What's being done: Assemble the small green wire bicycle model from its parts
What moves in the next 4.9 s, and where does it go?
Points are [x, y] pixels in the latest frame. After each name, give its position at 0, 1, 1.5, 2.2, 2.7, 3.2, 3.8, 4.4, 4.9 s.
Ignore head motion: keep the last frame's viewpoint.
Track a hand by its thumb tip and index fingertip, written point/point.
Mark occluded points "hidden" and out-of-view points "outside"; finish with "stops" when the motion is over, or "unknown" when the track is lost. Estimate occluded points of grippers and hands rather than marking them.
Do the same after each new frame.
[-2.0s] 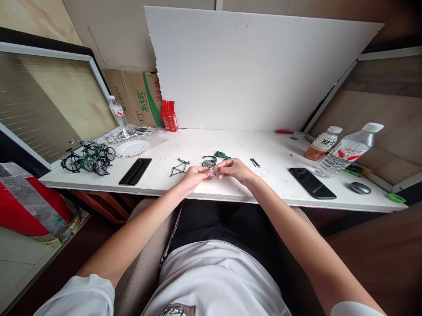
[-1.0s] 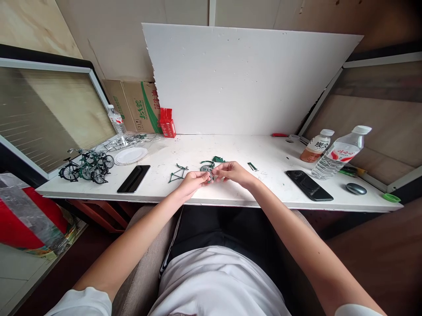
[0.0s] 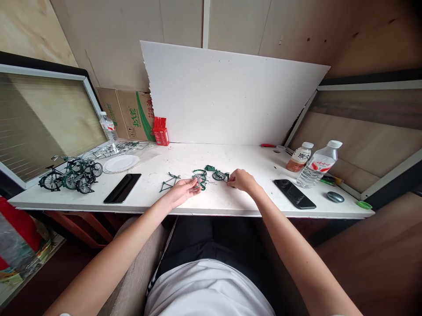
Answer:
right hand: [230, 185]/[230, 186] [226, 167]/[224, 168] [223, 170]/[220, 169] [222, 173]/[219, 172] [222, 173]/[219, 172] stops

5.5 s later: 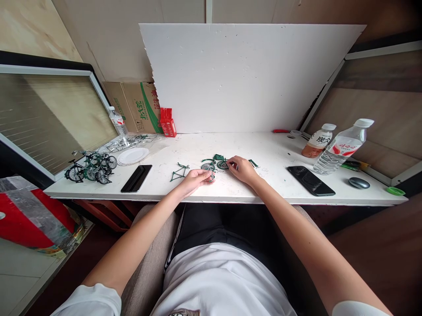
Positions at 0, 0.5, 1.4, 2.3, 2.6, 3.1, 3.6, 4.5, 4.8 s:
left hand: [212, 172]/[213, 175] [214, 174]/[214, 176] [217, 175]/[214, 182] [218, 176]/[215, 182] [219, 177]/[216, 182] [219, 177]/[217, 181] [220, 179]/[217, 182] stops

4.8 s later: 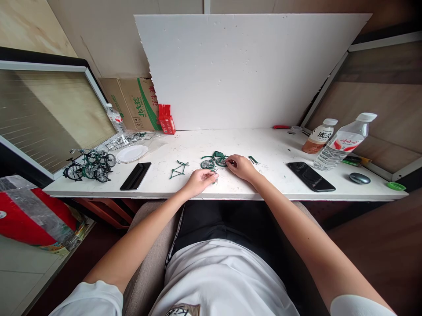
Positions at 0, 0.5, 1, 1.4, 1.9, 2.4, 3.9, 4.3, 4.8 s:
small green and silver bicycle subassembly: [216, 178] [216, 179] [216, 178] [216, 178] [215, 176] [213, 174] [210, 170] stops
left hand: [221, 177]/[217, 179] [222, 177]/[218, 180] [221, 176]/[218, 180] [221, 176]/[218, 180] [219, 175]/[217, 178] [217, 171]/[215, 175] [211, 166]/[210, 169] stops
right hand: [228, 163]/[226, 162] [228, 164]/[226, 162] [228, 164]/[225, 163] [228, 159]/[226, 159] [230, 154]/[231, 162] [231, 154]/[229, 156] [226, 161]/[221, 163] [227, 159]/[223, 160] [231, 164]/[227, 166]

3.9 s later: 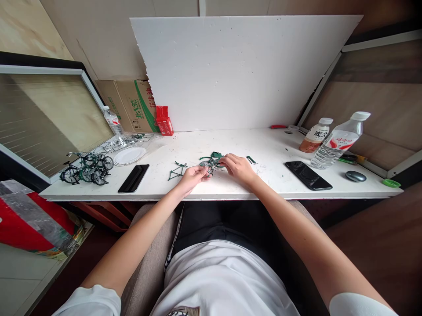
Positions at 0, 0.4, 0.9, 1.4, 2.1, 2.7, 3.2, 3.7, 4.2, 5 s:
small thin screwdriver: [222, 160] [223, 159] [228, 165] [226, 170] [226, 170] hidden hidden hidden hidden hidden
right hand: [224, 162]/[219, 164] [225, 159]/[221, 161] [229, 164]/[225, 167] [239, 180]/[238, 181] [231, 176]/[231, 177] [212, 165]/[212, 169] [211, 168]/[211, 170] stops

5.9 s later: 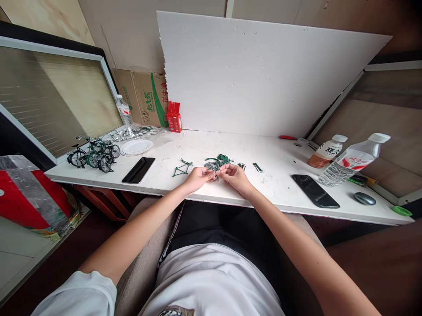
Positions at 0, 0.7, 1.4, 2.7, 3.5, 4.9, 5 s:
right hand: [218, 173]/[219, 172] [219, 173]/[218, 174] [218, 174]/[217, 175] [219, 173]/[217, 173] [219, 172]/[217, 173] [233, 166]/[226, 167] [232, 167]/[225, 167]

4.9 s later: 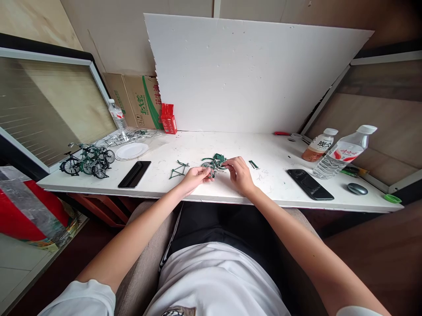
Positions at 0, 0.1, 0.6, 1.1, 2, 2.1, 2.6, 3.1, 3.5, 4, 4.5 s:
right hand: [229, 165]/[222, 166] [228, 165]/[221, 166] [227, 165]/[221, 167] [227, 166]/[221, 168] [224, 169]/[224, 173] [224, 169]/[223, 171] [222, 171]/[227, 177] [222, 172]/[224, 175] [219, 173]/[225, 178] [220, 171]/[222, 174] [217, 172]/[222, 174]

